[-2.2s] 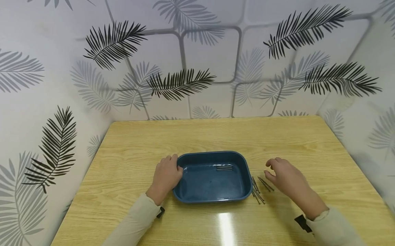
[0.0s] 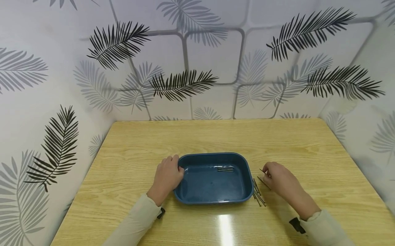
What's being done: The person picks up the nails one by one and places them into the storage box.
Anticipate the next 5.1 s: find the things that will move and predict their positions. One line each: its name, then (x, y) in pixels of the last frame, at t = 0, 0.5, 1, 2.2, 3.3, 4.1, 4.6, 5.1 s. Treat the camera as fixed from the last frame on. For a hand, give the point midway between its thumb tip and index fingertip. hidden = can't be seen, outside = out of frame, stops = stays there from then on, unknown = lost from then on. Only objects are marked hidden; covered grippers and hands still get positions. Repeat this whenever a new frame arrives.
thin metal nail: (264, 173) (263, 163) (250, 163) (225, 173) (222, 173) (227, 175) stops
right hand: (259, 170) (259, 161) (247, 161) (226, 172) (223, 169) (232, 160) (256, 156) (257, 170)

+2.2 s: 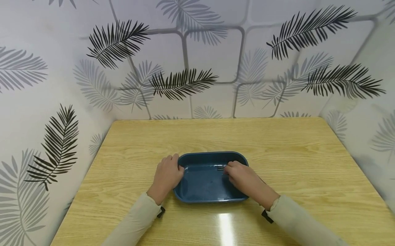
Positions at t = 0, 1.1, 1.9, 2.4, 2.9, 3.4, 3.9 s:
right hand: (226, 171) (223, 168) (232, 159) (256, 155) (257, 169) (259, 177) (259, 177)

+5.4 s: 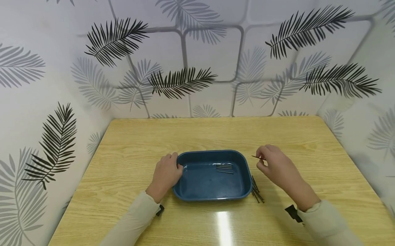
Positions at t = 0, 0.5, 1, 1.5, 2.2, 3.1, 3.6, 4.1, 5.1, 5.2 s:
thin metal nail: (258, 157) (236, 163) (226, 168) (224, 174) stops
right hand: (255, 157) (239, 162) (229, 167) (225, 171) (222, 172) (225, 166) (248, 156) (254, 171) (253, 178) (253, 178)

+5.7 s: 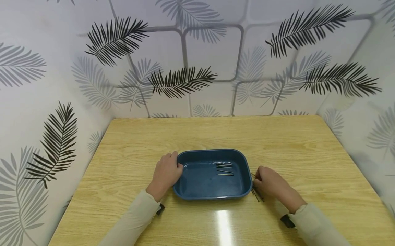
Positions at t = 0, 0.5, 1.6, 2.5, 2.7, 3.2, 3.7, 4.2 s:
thin metal nail: (255, 176) (256, 169) (243, 169) (228, 178) (226, 179) stops
right hand: (253, 175) (253, 168) (241, 167) (228, 175) (226, 175) (223, 174) (222, 173) (227, 164)

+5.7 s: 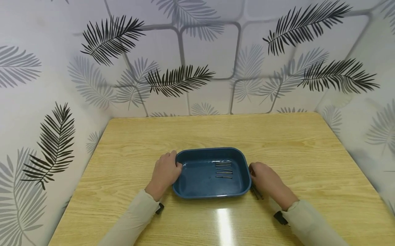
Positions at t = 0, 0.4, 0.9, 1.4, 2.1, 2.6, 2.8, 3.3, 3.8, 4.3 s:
thin metal nail: hidden hidden (251, 173) (251, 164) (244, 160) (236, 170) (232, 173) (226, 182) (223, 184) (222, 184)
right hand: (245, 169) (246, 169) (245, 169) (249, 163) (243, 160) (235, 168) (232, 170) (228, 177) (224, 180) (225, 179)

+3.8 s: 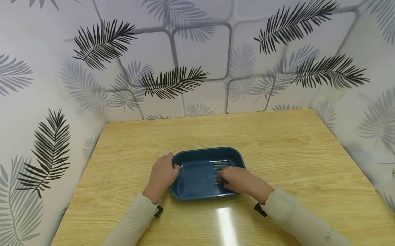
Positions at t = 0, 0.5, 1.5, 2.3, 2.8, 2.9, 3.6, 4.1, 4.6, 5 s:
thin metal nail: hidden hidden (253, 176) hidden hidden hidden hidden (250, 177) (252, 167) (242, 166)
right hand: (222, 179) (222, 179) (245, 159) (246, 178) (246, 178) (246, 178) (246, 178) (246, 173) (249, 164) (241, 163)

